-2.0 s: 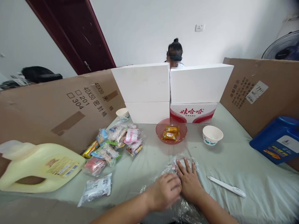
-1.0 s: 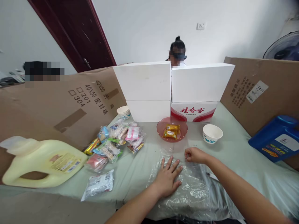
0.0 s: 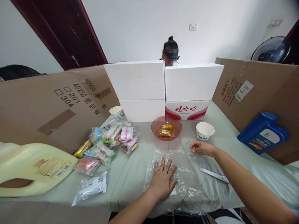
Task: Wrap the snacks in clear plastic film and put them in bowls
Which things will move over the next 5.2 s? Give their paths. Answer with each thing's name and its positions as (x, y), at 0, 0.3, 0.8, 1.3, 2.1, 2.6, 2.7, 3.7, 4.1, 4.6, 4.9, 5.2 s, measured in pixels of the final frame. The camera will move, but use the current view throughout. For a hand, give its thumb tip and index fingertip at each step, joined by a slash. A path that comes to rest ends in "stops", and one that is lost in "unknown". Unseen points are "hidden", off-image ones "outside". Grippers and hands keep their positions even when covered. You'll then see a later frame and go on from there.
clear plastic bag: (176, 180) (175, 180) (175, 178) (170, 179) (169, 175) (167, 172) (167, 172) (167, 167) (166, 168) (171, 172) stops
left hand: (175, 181)/(177, 165) (175, 181)/(177, 165) (172, 175)/(170, 160) (155, 216)/(160, 199) (146, 165)/(147, 160) (149, 164)/(145, 151) (145, 161)/(144, 151) (165, 170)/(167, 160) (151, 175)/(153, 161) (143, 182)/(148, 184) (147, 184)/(148, 179) (144, 185)/(149, 187)
right hand: (191, 151)/(191, 148) (189, 152)/(195, 154) (195, 152)/(195, 153) (203, 199)/(189, 190) (192, 168)/(190, 162) (190, 165)/(189, 160) (190, 165)/(189, 160) (170, 173)/(168, 161) (179, 181)/(179, 162) (194, 192)/(190, 189) (193, 193)/(190, 187) (197, 187)/(193, 186)

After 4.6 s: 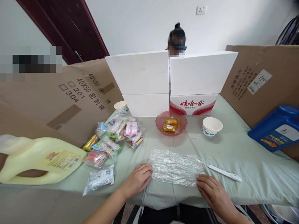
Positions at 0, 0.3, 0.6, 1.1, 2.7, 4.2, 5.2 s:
clear plastic bag: (177, 167) (177, 168) (178, 167) (178, 166) (195, 184) (190, 176) (190, 170)
left hand: (148, 176)/(153, 178) (152, 178)/(153, 173) (150, 179)/(154, 180) (154, 158)/(157, 158) (188, 194)/(194, 189) (192, 195)/(188, 186) (185, 162)/(185, 164)
right hand: (200, 188)/(195, 185) (199, 189)/(196, 183) (203, 183)/(199, 182) (200, 165)/(199, 167) (208, 198)/(202, 199) (184, 167)/(179, 156) (194, 164)/(192, 160)

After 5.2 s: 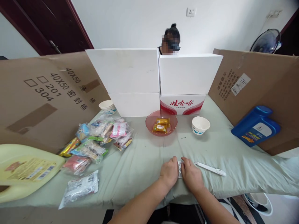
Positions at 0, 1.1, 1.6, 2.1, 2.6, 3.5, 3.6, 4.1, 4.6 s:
clear plastic bag: (180, 169) (184, 184) hidden hidden hidden hidden hidden hidden hidden
clear plastic bag: (80, 189) (80, 189) (80, 189) (80, 189) (80, 189) (156, 164) (158, 168) (158, 165) (168, 168)
white and maroon snack packet: (82, 188) (82, 188) (82, 188) (82, 188) (82, 188) (157, 163) (159, 167) (158, 164) (168, 168)
white paper bowl with teal pattern: (200, 126) (200, 126) (200, 126) (200, 126) (193, 138) (198, 125) stops
left hand: (175, 162)/(176, 163) (165, 179)/(170, 177) (169, 180)/(170, 178) (172, 185)/(172, 180) (151, 187)/(154, 179) (161, 174)/(152, 158) (160, 175)/(154, 160) (155, 164)/(149, 154) (163, 180)/(168, 172)
right hand: (184, 163)/(181, 159) (189, 174)/(180, 170) unknown

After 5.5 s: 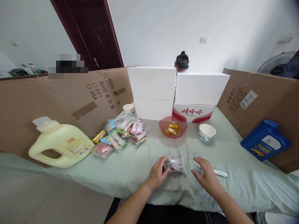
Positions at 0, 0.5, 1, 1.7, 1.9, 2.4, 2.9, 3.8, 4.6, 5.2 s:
clear plastic bag: (175, 165) (173, 175) (182, 177) (169, 170) (171, 172) (173, 173) (174, 173) (178, 176) (172, 181) (174, 174)
white and maroon snack packet: (175, 164) (174, 167) (176, 167) (169, 122) (180, 126) (183, 130) stops
left hand: (169, 169)/(169, 159) (146, 180)/(153, 184) (174, 173)/(178, 160) (169, 125)/(167, 120) (180, 126)/(179, 125) (176, 169)/(179, 163) (171, 167)/(172, 153) (173, 161)/(173, 152) (152, 172)/(153, 162) (155, 183)/(157, 184)
right hand: (193, 169)/(193, 159) (194, 184)/(191, 180) (180, 188)/(175, 190) (180, 176)/(180, 162) (180, 176)/(180, 162) (181, 181)/(180, 165) (175, 168)/(178, 154) (183, 160)/(185, 150) (196, 201)/(188, 199) (197, 176)/(194, 177)

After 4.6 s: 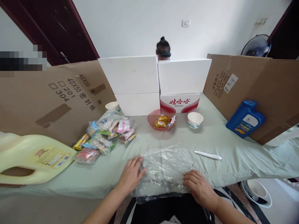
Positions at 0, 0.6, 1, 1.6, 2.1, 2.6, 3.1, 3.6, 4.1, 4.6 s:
clear plastic bag: (164, 172) (165, 165) (161, 160) (160, 160) (163, 161) (159, 162) (158, 163) (160, 163) (156, 163) (166, 163)
left hand: (144, 168)/(144, 158) (146, 178)/(149, 178) (143, 154)/(145, 154) (142, 150)/(142, 149) (169, 169)/(171, 154) (127, 166)/(127, 157) (141, 163)/(139, 160) (142, 164)/(142, 162) (136, 165)/(138, 163) (153, 170)/(153, 155)
right hand: (188, 186)/(180, 185) (188, 163)/(185, 164) (180, 147)/(178, 144) (179, 150)/(179, 145) (181, 151)/(180, 147) (169, 161)/(169, 149) (169, 161)/(169, 149) (169, 161)/(169, 149) (168, 161)/(169, 149) (180, 164)/(181, 151)

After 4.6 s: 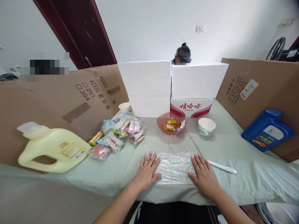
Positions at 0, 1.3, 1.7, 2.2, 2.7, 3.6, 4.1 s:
clear plastic bag: (174, 169) (174, 169) (175, 171) (179, 178) (192, 186) (187, 170) (188, 170)
left hand: (160, 174)/(161, 159) (152, 160)/(153, 160) (172, 172)/(171, 160) (170, 175)/(171, 168) (190, 193)/(193, 178) (182, 168)/(186, 168) (188, 171)/(193, 166)
right hand: (189, 172)/(190, 158) (196, 167)/(197, 168) (170, 187)/(170, 166) (207, 197)/(196, 189) (204, 217)/(198, 218) (189, 157)/(187, 155) (196, 179)/(193, 170)

